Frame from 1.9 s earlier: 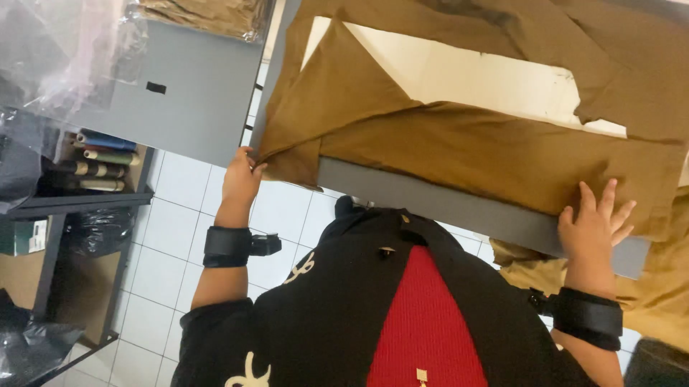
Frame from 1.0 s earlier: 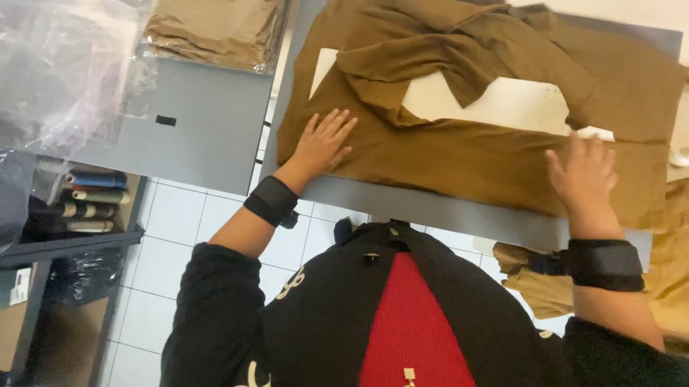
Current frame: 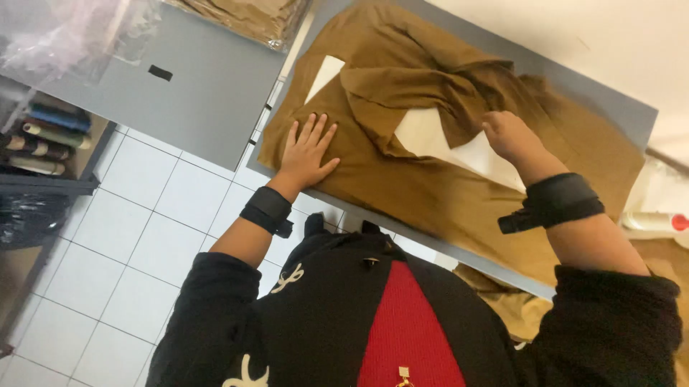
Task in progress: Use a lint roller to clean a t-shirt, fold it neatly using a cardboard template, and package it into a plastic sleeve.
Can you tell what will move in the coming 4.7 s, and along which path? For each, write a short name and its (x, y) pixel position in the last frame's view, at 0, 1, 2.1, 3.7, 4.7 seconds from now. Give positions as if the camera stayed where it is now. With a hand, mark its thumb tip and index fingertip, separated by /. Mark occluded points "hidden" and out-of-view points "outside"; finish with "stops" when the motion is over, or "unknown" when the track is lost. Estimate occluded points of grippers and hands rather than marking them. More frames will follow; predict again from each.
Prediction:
brown long-sleeved t-shirt: (447, 151) (458, 148) (442, 139) (464, 170) (460, 152)
left hand: (337, 162)/(333, 126) (347, 162)/(337, 134) (334, 163)/(331, 126) (335, 169)/(318, 131) (330, 164)/(317, 139)

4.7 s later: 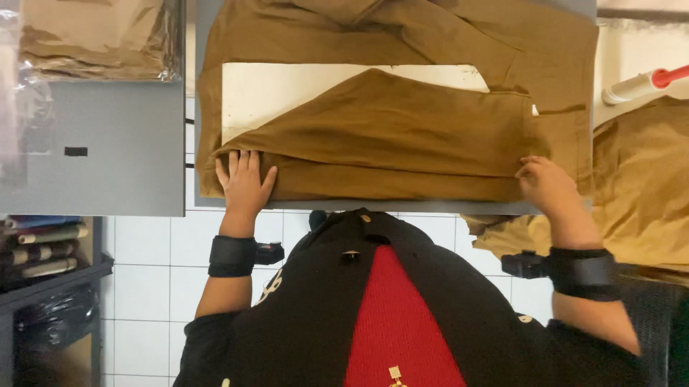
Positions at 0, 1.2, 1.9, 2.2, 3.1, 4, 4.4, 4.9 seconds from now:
brown long-sleeved t-shirt: (393, 108) (403, 58) (368, 60) (357, 77) (353, 116) (381, 100) (345, 99) (359, 115)
left hand: (272, 167)/(252, 149) outside outside (31, 212)/(28, 208) (182, 239)/(137, 233) (256, 247)/(258, 236) (220, 158)/(229, 149) (225, 102)/(227, 104)
right hand: (525, 176)/(523, 170) outside (544, 13)/(543, 3) (531, 95)/(527, 76) (501, 115)/(491, 94) (498, 115)/(501, 103) (486, 124)/(494, 115) (488, 139)/(493, 130)

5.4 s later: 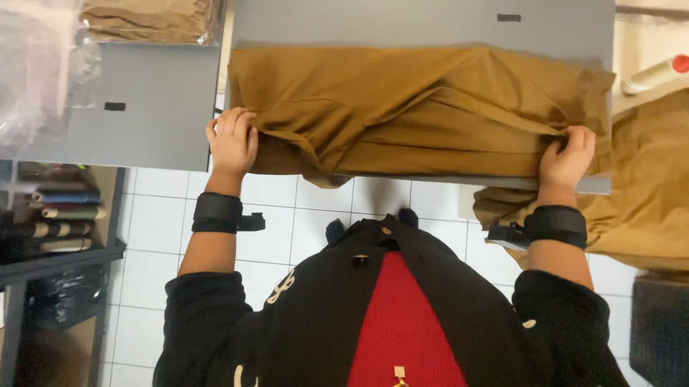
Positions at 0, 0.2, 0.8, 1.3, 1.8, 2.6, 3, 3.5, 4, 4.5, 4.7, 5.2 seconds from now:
brown long-sleeved t-shirt: (415, 113) (414, 112) (411, 112) (408, 115) (417, 115) (414, 116) (408, 118) (415, 124) (425, 131) (424, 121) (414, 107) (412, 109)
left hand: (255, 130)/(255, 117) (280, 128)/(274, 107) (267, 142)/(269, 116) (287, 144)/(286, 120) (293, 149)/(287, 136) (286, 138)/(286, 124) (286, 139)/(286, 128) (287, 142)/(287, 131) (293, 146)/(293, 134) (291, 133)/(294, 128) (285, 127)/(281, 123) (304, 84)/(297, 63)
right hand: (564, 143)/(566, 132) (584, 131)/(585, 123) (584, 156)/(581, 150) (539, 149)/(536, 136) (319, 176)/(320, 158) (319, 181)/(325, 164) (339, 198)/(342, 181) (386, 239)/(383, 228) (465, 255)/(465, 245) (506, 243)/(514, 233) (530, 220)/(537, 217) (537, 96)/(552, 90)

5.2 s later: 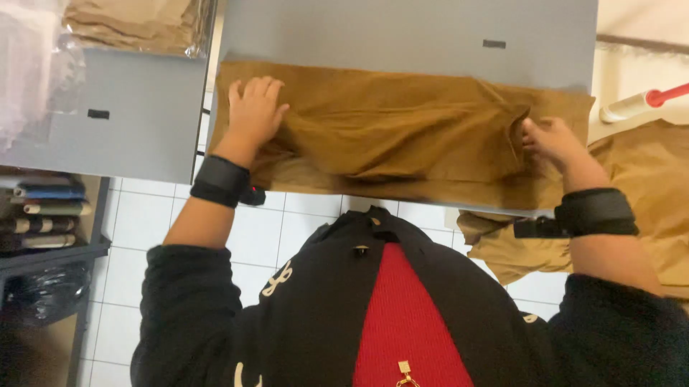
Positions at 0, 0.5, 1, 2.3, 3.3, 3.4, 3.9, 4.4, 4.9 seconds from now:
brown long-sleeved t-shirt: (398, 134) (388, 132) (385, 142) (415, 137) (432, 156) (429, 153) (361, 141) (366, 132) (374, 136)
white cardboard folding template: (229, 128) (229, 128) (229, 128) (176, 117) (56, 103) (58, 124) stops
left hand: (285, 107)/(278, 87) (278, 136)/(261, 110) (269, 140)/(256, 115) (13, 97)/(7, 101) (187, 154)/(175, 113) (217, 170)/(205, 128) (274, 160)/(259, 131) (358, 155)/(347, 118) (349, 148)/(334, 110)
right hand: (526, 124)/(542, 118) (535, 127)/(523, 116) (492, 162)/(506, 135) (523, 165)/(536, 143) (539, 190)/(559, 182) (533, 184)/(558, 173) (529, 167)/(550, 170) (531, 174)/(541, 168) (574, 134)/(620, 81)

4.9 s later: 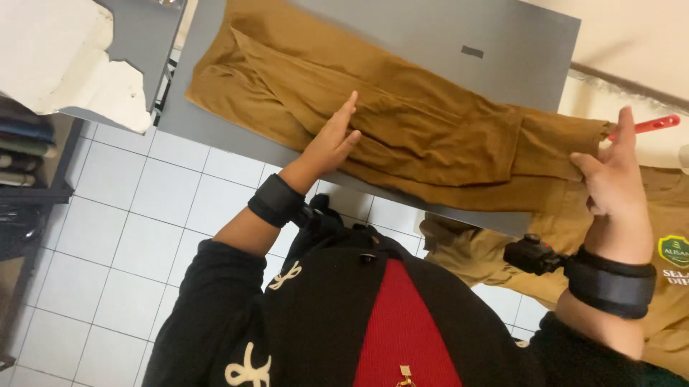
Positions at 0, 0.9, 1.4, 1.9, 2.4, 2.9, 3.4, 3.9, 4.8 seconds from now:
brown long-sleeved t-shirt: (388, 129) (327, 106) (381, 103) (369, 83) (354, 86) (350, 99) (347, 117) (336, 117) (326, 133)
left hand: (363, 135)/(354, 94) (342, 153)/(349, 130) (297, 112)/(292, 90) (285, 110)/(289, 92) (281, 116)/(284, 100) (295, 141)/(297, 132) (276, 118)/(269, 112) (263, 96)/(257, 87) (241, 152)/(259, 137)
right hand: (576, 161)/(624, 119) (428, 149)/(461, 133) (498, 110)/(501, 96) (355, 83)/(368, 43) (321, 160)/(319, 113) (313, 190)/(304, 153) (346, 192)/(338, 168) (316, 197)/(307, 170) (333, 203)/(319, 189)

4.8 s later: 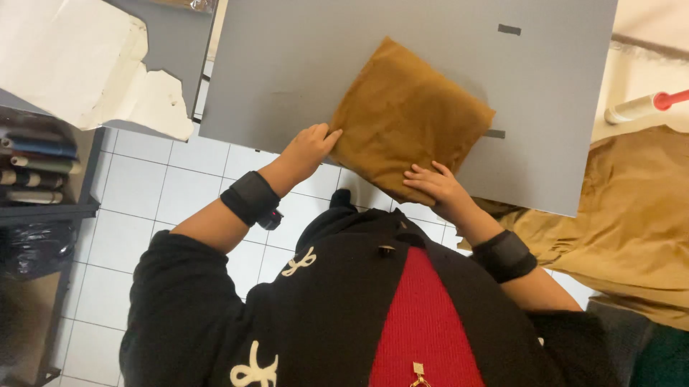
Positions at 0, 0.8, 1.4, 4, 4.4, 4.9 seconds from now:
brown long-sleeved t-shirt: (411, 120) (417, 78) (414, 68) hidden (466, 116) (504, 131)
clear plastic sleeve: hidden hidden hidden outside (322, 75) (335, 110)
left hand: (319, 147)/(338, 131) (357, 46)/outside (343, 121)/(338, 108) outside outside (370, 58)/(371, 23)
right hand: (420, 193)/(408, 180) (495, 48)/(536, 12) (470, 131)/(481, 113) unknown

